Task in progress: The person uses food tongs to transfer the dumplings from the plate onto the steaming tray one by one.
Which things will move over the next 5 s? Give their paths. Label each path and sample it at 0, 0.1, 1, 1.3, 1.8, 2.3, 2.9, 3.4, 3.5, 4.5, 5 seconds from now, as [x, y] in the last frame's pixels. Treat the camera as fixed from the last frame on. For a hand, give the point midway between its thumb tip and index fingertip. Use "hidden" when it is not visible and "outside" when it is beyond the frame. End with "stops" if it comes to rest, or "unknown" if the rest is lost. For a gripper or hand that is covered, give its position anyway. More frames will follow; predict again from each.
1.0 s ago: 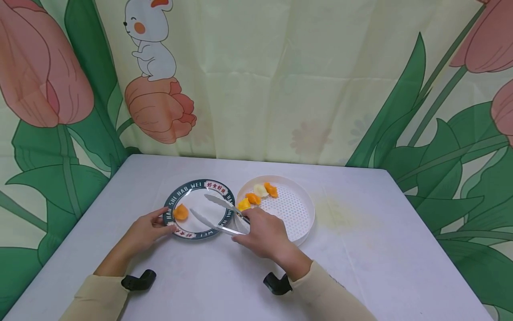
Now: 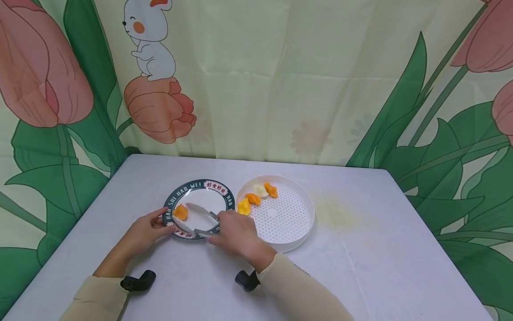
metal food tongs: [204, 224] [205, 224] [225, 208] [246, 204] [279, 209] [291, 214] [291, 217] [289, 212] [286, 209] [232, 227] [218, 238]
orange dumpling: [181, 212] [182, 210] [203, 192] [224, 187] [256, 190] [270, 195] [269, 199] stops
right hand: [216, 233] [216, 233] [239, 219] [261, 216] [293, 220] [306, 226] [305, 228] [303, 223] [301, 222] [248, 242] [232, 253]

